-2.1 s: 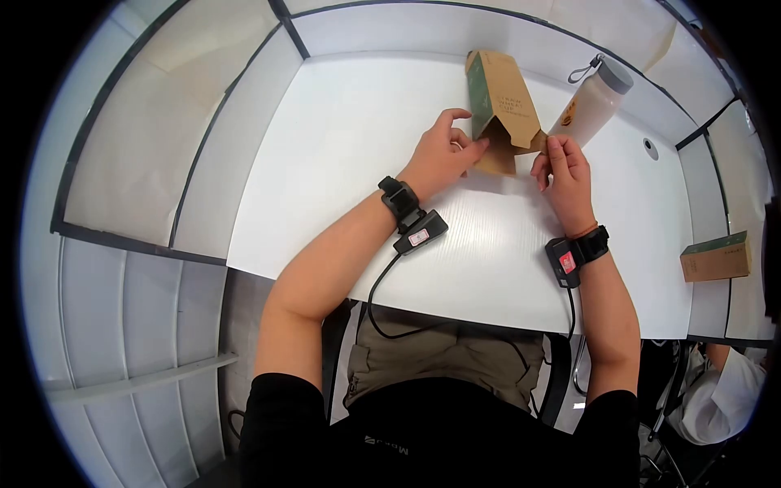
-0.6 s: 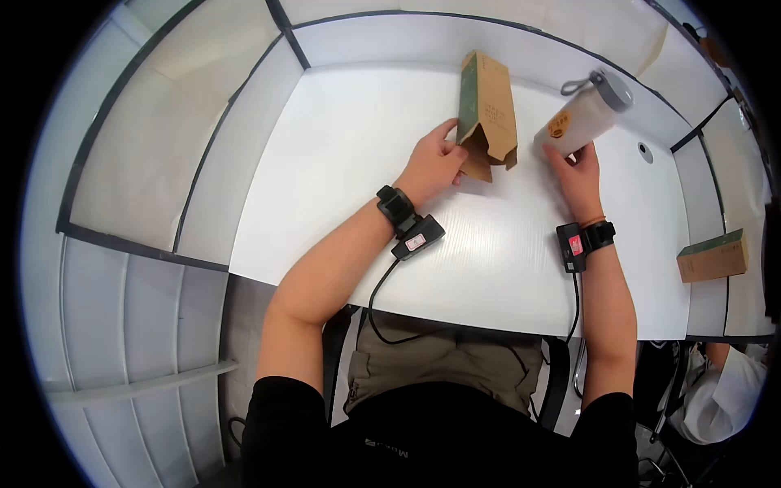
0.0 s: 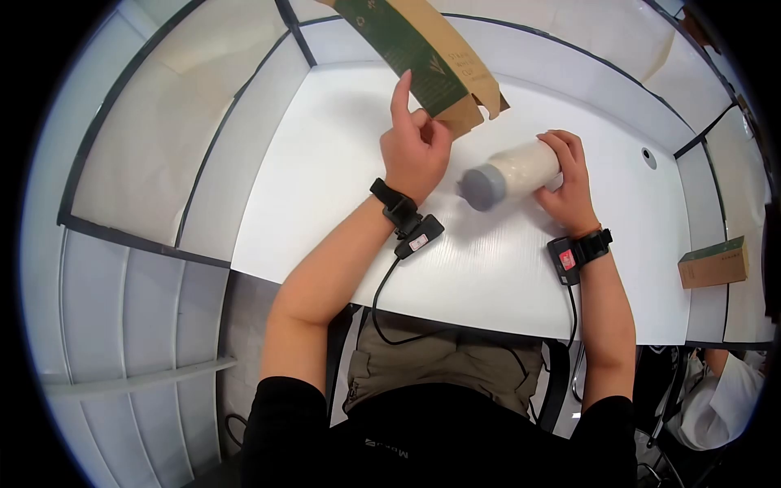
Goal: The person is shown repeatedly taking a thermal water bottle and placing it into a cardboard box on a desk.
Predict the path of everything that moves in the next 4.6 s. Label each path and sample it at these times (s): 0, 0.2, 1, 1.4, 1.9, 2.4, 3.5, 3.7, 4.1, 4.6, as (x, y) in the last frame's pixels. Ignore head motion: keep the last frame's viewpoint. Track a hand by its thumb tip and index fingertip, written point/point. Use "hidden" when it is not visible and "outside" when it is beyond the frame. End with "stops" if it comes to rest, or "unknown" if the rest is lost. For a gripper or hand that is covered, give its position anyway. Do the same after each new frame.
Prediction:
brown and green cardboard box: (421, 55) (429, 58) (429, 57) (416, 94) (415, 94) (427, 89) (453, 101) (462, 106) (462, 108) (456, 112)
beige bottle with grey lid: (512, 173) (506, 164) (522, 136) (507, 146) (514, 146) (516, 142) (508, 151) (518, 157) (517, 154) (511, 164)
left hand: (438, 121)/(401, 77) (436, 119)/(403, 75) (456, 128)/(452, 89) (450, 133)/(441, 104) (449, 130)/(441, 108) (447, 129)/(430, 98) (474, 154)/(449, 107) (484, 164)/(459, 111) (487, 169)/(452, 114) (476, 121)/(453, 127)
right hand: (539, 178)/(541, 137) (543, 179)/(543, 140) (544, 174)/(553, 139) (529, 170)/(539, 147) (543, 156)/(543, 147) (562, 147)/(547, 155) (518, 173)/(519, 146) (525, 164)/(525, 144) (514, 169)/(523, 138) (504, 186)/(522, 145)

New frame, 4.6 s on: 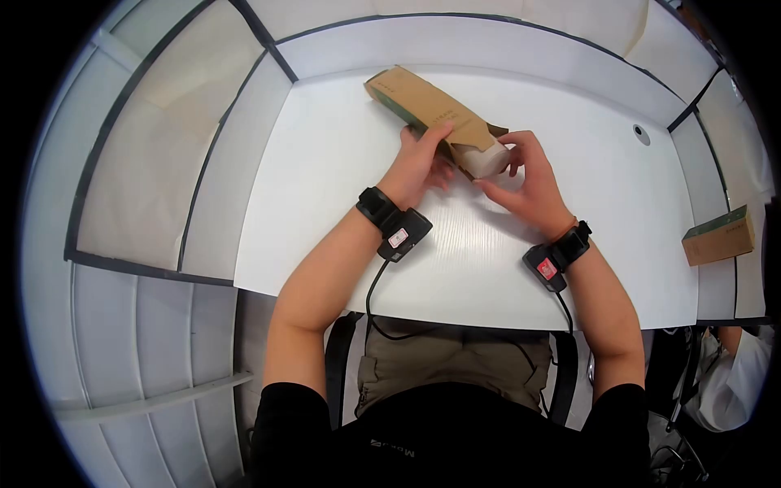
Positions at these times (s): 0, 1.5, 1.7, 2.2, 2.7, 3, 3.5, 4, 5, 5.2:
brown and green cardboard box: (430, 113) (482, 113) (480, 115) (479, 116) (478, 116) (479, 117) (479, 115) stops
left hand: (448, 121)/(430, 129) (478, 191)/(460, 121) (476, 177)/(458, 124) (472, 189)/(461, 122) (464, 176)/(474, 127) (472, 179)/(482, 131) (464, 170)/(479, 129) (465, 173)/(483, 128) (478, 166)/(463, 119) (478, 165)/(462, 118)
right hand: (484, 182)/(499, 139) (513, 162)/(507, 121) (510, 164)/(505, 123) (499, 181)/(499, 127) (502, 177)/(499, 128) (506, 169)/(503, 127) (498, 170)/(499, 130) (500, 163)/(505, 130) (490, 169)/(511, 117) (492, 167)/(522, 120)

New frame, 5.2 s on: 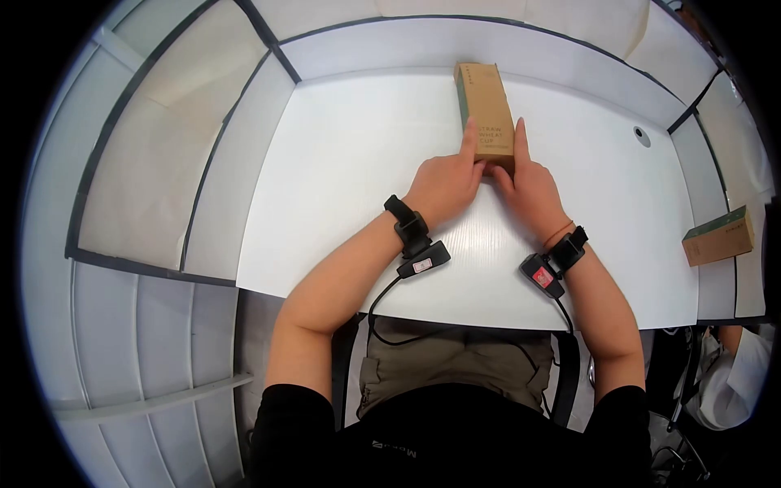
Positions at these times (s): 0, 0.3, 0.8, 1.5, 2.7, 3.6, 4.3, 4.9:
brown and green cardboard box: (486, 115) (486, 114) (490, 112) (487, 114) (491, 95) (503, 115) stops
left hand: (479, 167)/(464, 120) (479, 166)/(463, 118) (478, 160)/(466, 116) (475, 137)/(476, 154) (475, 168)/(454, 104) (494, 185)/(471, 122) stops
right hand: (494, 168)/(523, 122) (498, 167)/(522, 123) (501, 162)/(522, 123) (510, 142)/(501, 141) (499, 170)/(518, 112) (489, 176)/(504, 125) (522, 117)/(542, 65) (522, 80)/(508, 67)

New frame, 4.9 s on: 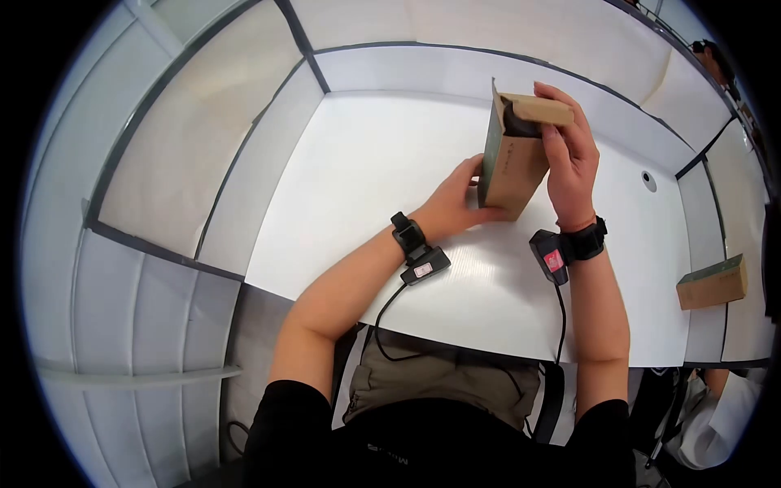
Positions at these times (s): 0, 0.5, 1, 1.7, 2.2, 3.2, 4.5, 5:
brown and green cardboard box: (517, 155) (514, 155) (513, 155) (515, 160) (517, 158) (517, 159) (532, 163) (592, 202)
left hand: (502, 216)/(488, 156) (532, 143)/(516, 73) (529, 128)/(503, 74) (522, 119)/(520, 94) (495, 112)/(524, 93) (517, 112)/(525, 95) (502, 218)/(494, 165) (504, 228)/(506, 196)
right hand: (544, 125)/(532, 112) (543, 126)/(538, 75) (557, 109)/(562, 71) (554, 118)/(536, 100) (560, 116)/(542, 101) (548, 121)/(532, 98) (552, 207)/(601, 146) (593, 220)/(642, 194)

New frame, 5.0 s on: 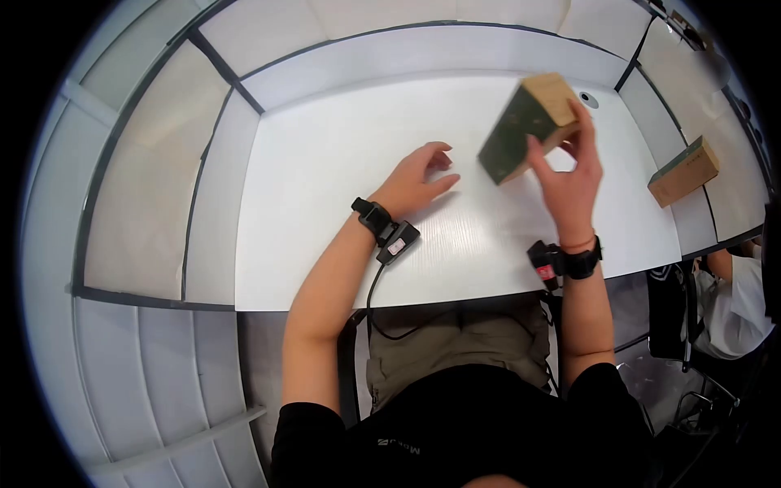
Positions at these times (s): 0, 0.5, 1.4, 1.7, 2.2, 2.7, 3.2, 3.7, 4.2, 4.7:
brown and green cardboard box: (530, 128) (670, 193) (678, 202) stops
brown and green cardboard box: hidden hidden hidden hidden hidden hidden hidden (694, 299) (464, 116) (387, 135)
pink bottle with grey lid: hidden hidden hidden hidden hidden hidden (706, 271) (665, 222) (495, 111) (412, 127)
left hand: (455, 179)/(448, 151) (446, 173)/(444, 160) (445, 176)/(445, 163) (445, 176)/(445, 163) (446, 176)/(445, 166) (447, 177)/(445, 165) (448, 176)/(445, 164) (448, 178)/(445, 165) (461, 189)/(436, 128) (407, 136)/(401, 111)
right hand: (531, 139)/(568, 99) (687, 193)/(707, 183) (695, 275)/(715, 280) (687, 267)/(709, 251) (697, 264)/(701, 246) (700, 264)/(717, 245) (696, 284)/(706, 275) (676, 323)/(683, 311) (525, 166)/(525, 109) (417, 151)/(425, 129)

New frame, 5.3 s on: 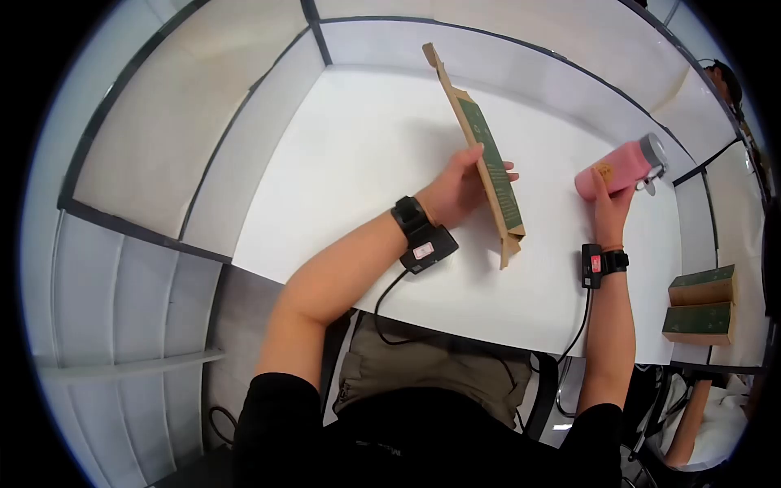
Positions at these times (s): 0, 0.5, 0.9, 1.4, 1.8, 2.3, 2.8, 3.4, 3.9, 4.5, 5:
brown and green cardboard box: (483, 161) (476, 159) (469, 151) (467, 148) (471, 154) (484, 150) (491, 161) (505, 153) (502, 132) (492, 111) (468, 100)
left hand: (475, 140)/(506, 152) (446, 118)/(493, 138) (444, 115)/(486, 138) (441, 115)/(482, 136) (446, 115)/(482, 137) (454, 118)/(486, 129) (476, 138)/(481, 137) (480, 125)/(490, 135) (483, 142)/(486, 143) (507, 174)/(465, 116) (508, 179)/(481, 124)
right hand: (595, 170)/(613, 163) (605, 195)/(625, 181) (518, 211)/(525, 189) (514, 205)/(515, 187) (526, 205)/(517, 191) (536, 197)/(527, 194) (522, 220)/(510, 213) (523, 214)/(527, 211) (526, 205)/(532, 202) (521, 193)/(514, 209) (523, 188)/(515, 216)

